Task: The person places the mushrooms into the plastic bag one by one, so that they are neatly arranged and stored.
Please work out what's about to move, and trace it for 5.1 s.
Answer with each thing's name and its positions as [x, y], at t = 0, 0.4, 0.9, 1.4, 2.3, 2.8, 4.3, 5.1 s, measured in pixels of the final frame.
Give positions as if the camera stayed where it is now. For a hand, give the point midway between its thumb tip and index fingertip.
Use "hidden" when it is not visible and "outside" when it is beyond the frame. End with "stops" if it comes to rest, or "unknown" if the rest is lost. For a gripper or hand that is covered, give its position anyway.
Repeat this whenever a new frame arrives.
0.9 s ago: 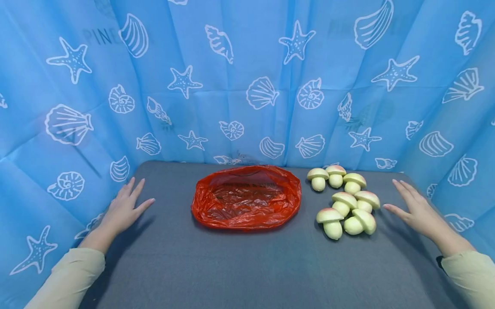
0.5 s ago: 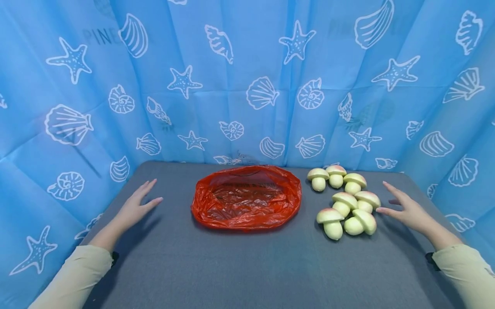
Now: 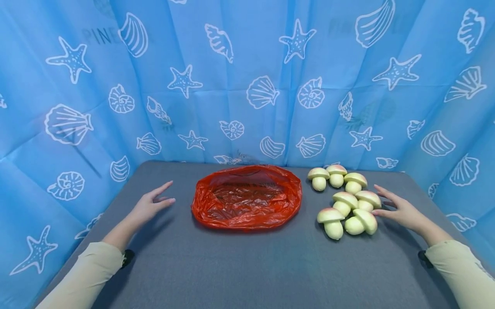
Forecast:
pale toy mushroom: [367, 203] [367, 203] [367, 203] [367, 201] [367, 199] [375, 187] [371, 177] [358, 171]
left hand: [178, 190] [193, 194] [203, 197] [203, 200] stops
right hand: [378, 197] [376, 198] [375, 199] [372, 199] [375, 194] [385, 181] [385, 171] [371, 164]

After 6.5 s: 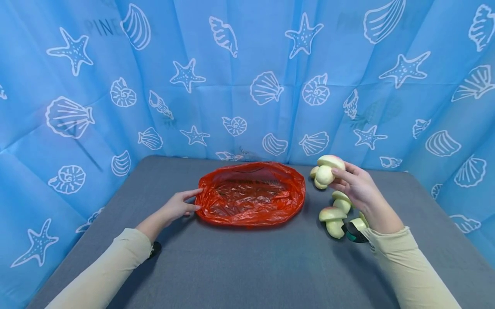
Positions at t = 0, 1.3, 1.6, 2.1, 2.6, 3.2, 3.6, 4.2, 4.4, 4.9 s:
pale toy mushroom: [329, 169] [307, 163] [298, 165] [289, 166] [281, 166] [269, 169] [264, 173] [254, 180] [249, 180] [239, 181]
right hand: [338, 164] [317, 155] [308, 158] [298, 159] [289, 159] [278, 163] [271, 167] [258, 176] [253, 177] [245, 181]

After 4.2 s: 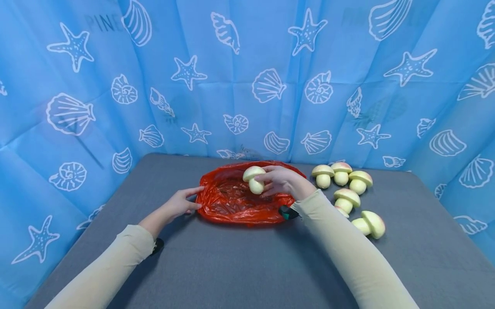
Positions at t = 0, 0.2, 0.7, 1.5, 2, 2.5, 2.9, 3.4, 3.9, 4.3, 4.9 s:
pale toy mushroom: [255, 179] [251, 179] [241, 180] [234, 179] stops
right hand: [259, 174] [255, 175] [246, 180] [241, 182] [244, 182] [253, 180] [268, 174] [287, 169] [309, 166] [325, 165] [348, 169]

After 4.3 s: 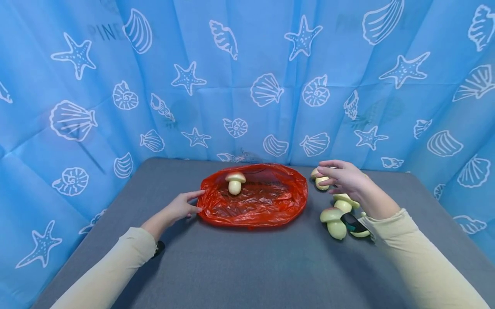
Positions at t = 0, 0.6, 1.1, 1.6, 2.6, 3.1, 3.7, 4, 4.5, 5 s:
pale toy mushroom: [362, 229] [362, 229] [362, 229] [362, 229] [362, 229] [362, 229] [366, 224] [366, 224] [370, 222] [373, 216]
right hand: [323, 166] [346, 170] [361, 176] [370, 183] [377, 203] [375, 209] [374, 214] [375, 217] [378, 214] [381, 209]

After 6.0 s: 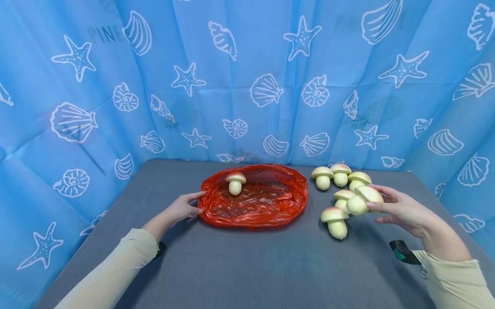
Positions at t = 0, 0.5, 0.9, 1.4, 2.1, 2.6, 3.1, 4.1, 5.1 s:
pale toy mushroom: [364, 201] [358, 189] [353, 187] [343, 185] [331, 183] [324, 180] [317, 178] [294, 179] [276, 180]
right hand: [374, 194] [368, 186] [361, 180] [352, 179] [338, 174] [331, 172] [322, 168] [296, 171] [279, 176]

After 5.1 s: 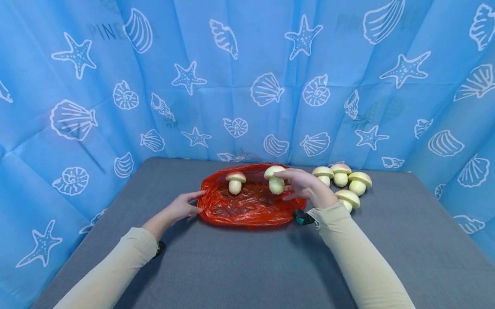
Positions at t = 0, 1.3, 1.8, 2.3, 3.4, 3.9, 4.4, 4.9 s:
pale toy mushroom: [276, 179] [260, 180] stops
right hand: [279, 175] [265, 178] [265, 181] [266, 180] [267, 179] [280, 177] [290, 174] [305, 173]

